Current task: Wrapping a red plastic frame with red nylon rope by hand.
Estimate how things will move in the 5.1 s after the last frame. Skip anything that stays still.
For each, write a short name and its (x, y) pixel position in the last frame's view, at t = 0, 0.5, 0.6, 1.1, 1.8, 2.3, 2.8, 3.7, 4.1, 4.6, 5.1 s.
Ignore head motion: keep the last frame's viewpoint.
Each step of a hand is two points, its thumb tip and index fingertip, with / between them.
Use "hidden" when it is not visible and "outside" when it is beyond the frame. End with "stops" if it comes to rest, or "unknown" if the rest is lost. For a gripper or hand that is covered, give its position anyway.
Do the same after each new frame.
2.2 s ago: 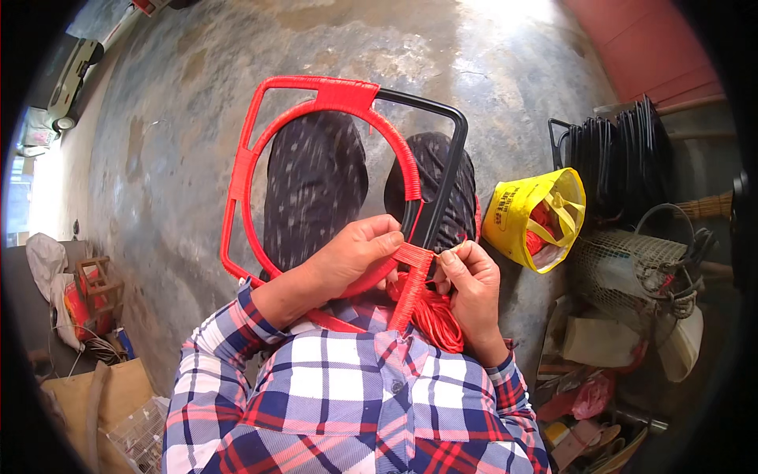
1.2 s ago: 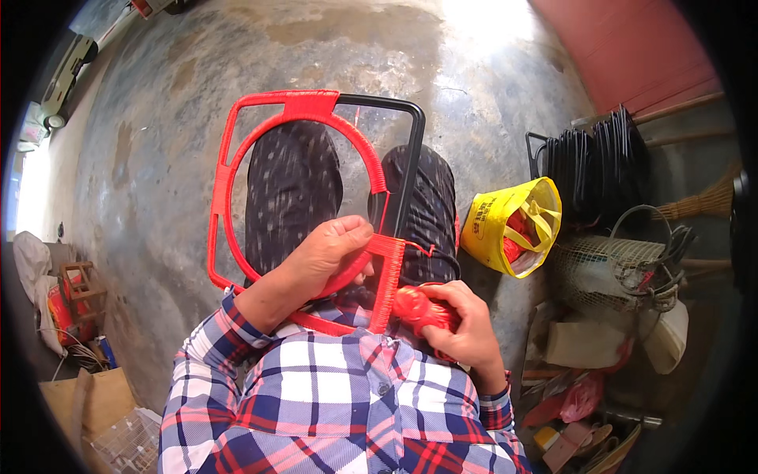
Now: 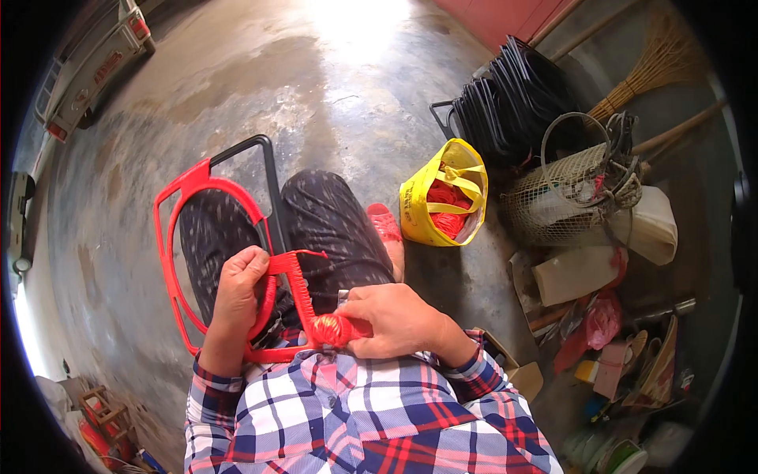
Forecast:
bundle of red nylon rope: (339, 329) (327, 332) (333, 327) (374, 323) stops
scissors with red and cream handles: hidden hidden hidden hidden hidden (456, 196) (456, 208) (348, 264) (353, 268) (401, 285) (379, 290)
left hand: (264, 252)/(268, 267) (250, 244)/(262, 255) (275, 254)/(280, 266) (284, 254)/(286, 264) (291, 251)/(306, 252) (295, 256)/(303, 252) (297, 256)/(305, 256) (291, 261)/(300, 254) (294, 257)/(306, 251) (296, 258)/(312, 258) (299, 254)/(318, 247)
right hand: (355, 340)/(344, 314) (341, 343)/(338, 315) (349, 327)/(344, 300) (460, 232)/(461, 234) (445, 193)/(449, 190) (460, 203)/(458, 196) (479, 239)/(458, 197) (368, 271)/(352, 251) (369, 277)/(370, 261) (398, 303)/(387, 276) (381, 310)/(381, 319)

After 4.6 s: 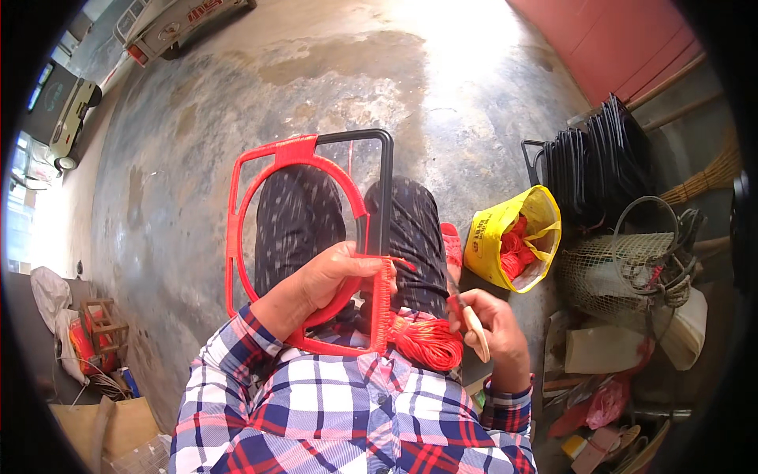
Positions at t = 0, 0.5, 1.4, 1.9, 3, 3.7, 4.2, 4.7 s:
black frame partly wrapped in red rope: (308, 239) (309, 241) (313, 245) (317, 246) (322, 243) (326, 235) (321, 243) (310, 244)
bundle of red nylon rope: (424, 340) (424, 340) (424, 340) (424, 340) (424, 340) (424, 340) (424, 340) (411, 328)
scissors with red and cream handles: (465, 318) (445, 316) (433, 301) (412, 296) (503, 265) (517, 254) hidden hidden
left hand: (379, 262)/(392, 265) (387, 261)/(403, 257) (395, 272)/(399, 277) (399, 280)/(409, 279) (391, 282)/(424, 248) (388, 270)/(404, 271) (382, 253)/(401, 278) (359, 232)/(392, 244)
right hand: (458, 334)/(456, 304) (442, 336)/(436, 343) (428, 323)/(441, 314) (398, 320)/(420, 275) (508, 276)/(477, 272) (510, 254)/(522, 267) (515, 253)/(515, 254) (406, 342)/(415, 309)

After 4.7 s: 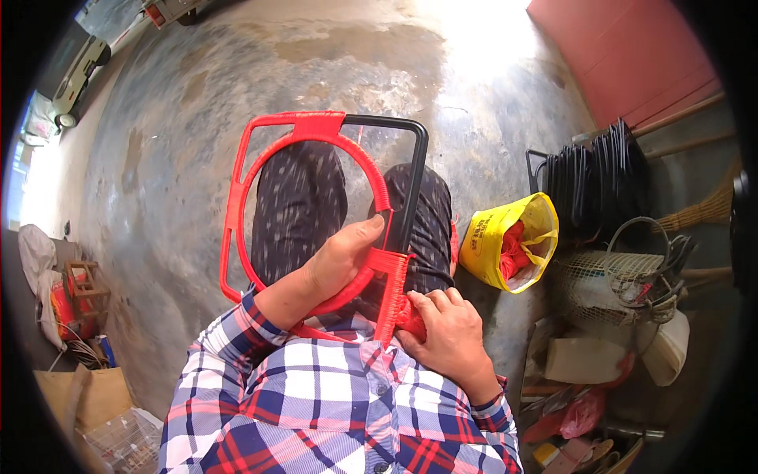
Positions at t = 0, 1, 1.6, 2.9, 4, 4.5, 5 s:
black frame partly wrapped in red rope: (322, 222) (278, 220) (290, 220) (309, 217) (470, 154) (417, 202) (439, 200)
bundle of red nylon rope: (411, 318) (444, 343) (442, 339) (441, 331) (441, 321) (451, 324) (500, 278)
left hand: (374, 214)/(405, 230) (350, 244)/(356, 230) (362, 253)/(374, 237) (379, 268)/(387, 254) (492, 271)/(479, 242) (441, 214)/(436, 228) (468, 238)/(476, 274)
right hand: (406, 331)/(418, 298) (482, 351)/(457, 319) (480, 346)/(452, 315) (476, 330)/(451, 307) (470, 317)/(449, 298) (470, 319)/(456, 302) (528, 273)/(519, 248)

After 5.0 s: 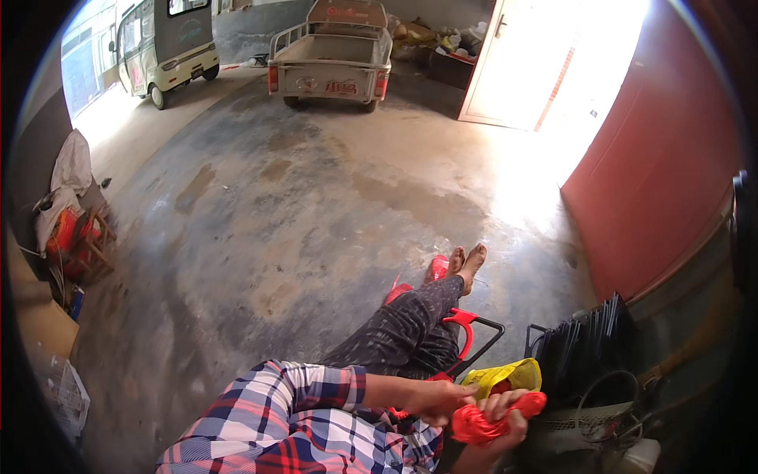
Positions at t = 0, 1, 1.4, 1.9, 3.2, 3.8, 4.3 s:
bundle of red nylon rope: (491, 418) (493, 425) (444, 413) (411, 402) (424, 401) stops
left hand: (473, 387)/(471, 415) (366, 289)/(363, 295) (387, 295)/(385, 304) (444, 370)/(445, 365) (436, 386)/(440, 381) (437, 384)/(442, 380) (440, 383)/(446, 380)
right hand: (516, 412)/(512, 396) (497, 424)/(512, 407) (434, 417)/(447, 400) (412, 430)/(422, 405) (441, 395)/(440, 388) stops

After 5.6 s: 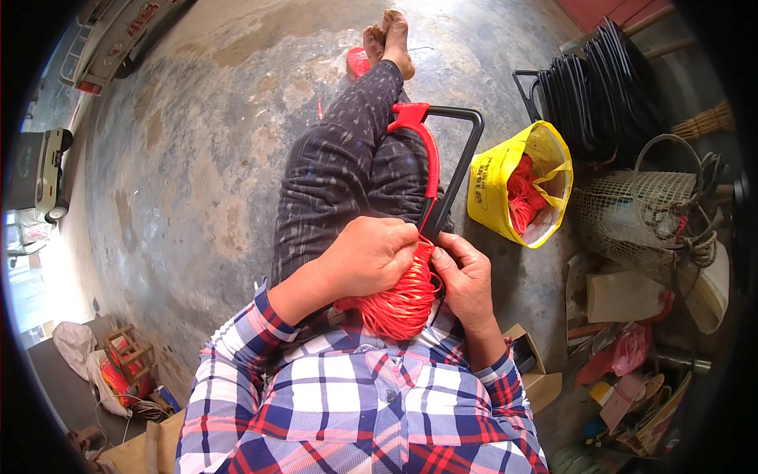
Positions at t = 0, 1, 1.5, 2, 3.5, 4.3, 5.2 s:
black frame partly wrapped in red rope: (432, 196) (433, 195) (433, 195) (435, 195) (434, 199) (433, 204) (422, 210)
bundle of red nylon rope: (397, 302) (397, 302) (397, 302) (397, 302) (397, 302) (397, 302) (457, 357)
left hand: (410, 250)/(410, 246) (413, 255)/(416, 252) (418, 256)/(415, 248) (423, 257)/(430, 245) (420, 235)/(425, 227) (421, 234)/(421, 219) (370, 359)/(407, 302)
right hand: (434, 251)/(427, 239) (440, 254)/(445, 247) (440, 245)/(442, 245) (441, 243)/(442, 244) (441, 264)/(443, 265) (437, 260)/(440, 273) (443, 384)/(452, 314)

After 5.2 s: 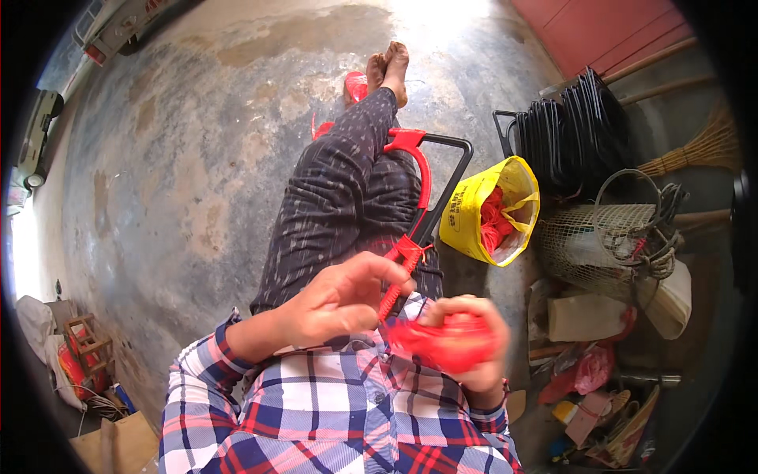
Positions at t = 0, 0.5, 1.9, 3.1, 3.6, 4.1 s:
bundle of red nylon rope: (448, 340) (540, 292) (500, 232) (433, 232) (405, 243) (578, 304)
left hand: (381, 332)/(409, 286) (411, 305)/(417, 318) (362, 205)/(344, 229) (403, 198)/(395, 197) (405, 215)/(387, 193) (410, 218)/(405, 201)
right hand: (441, 359)/(447, 296) (578, 301)/(563, 249) (531, 227)/(521, 213) (440, 217)/(448, 180) (396, 249)/(413, 216) (604, 315)/(602, 284)

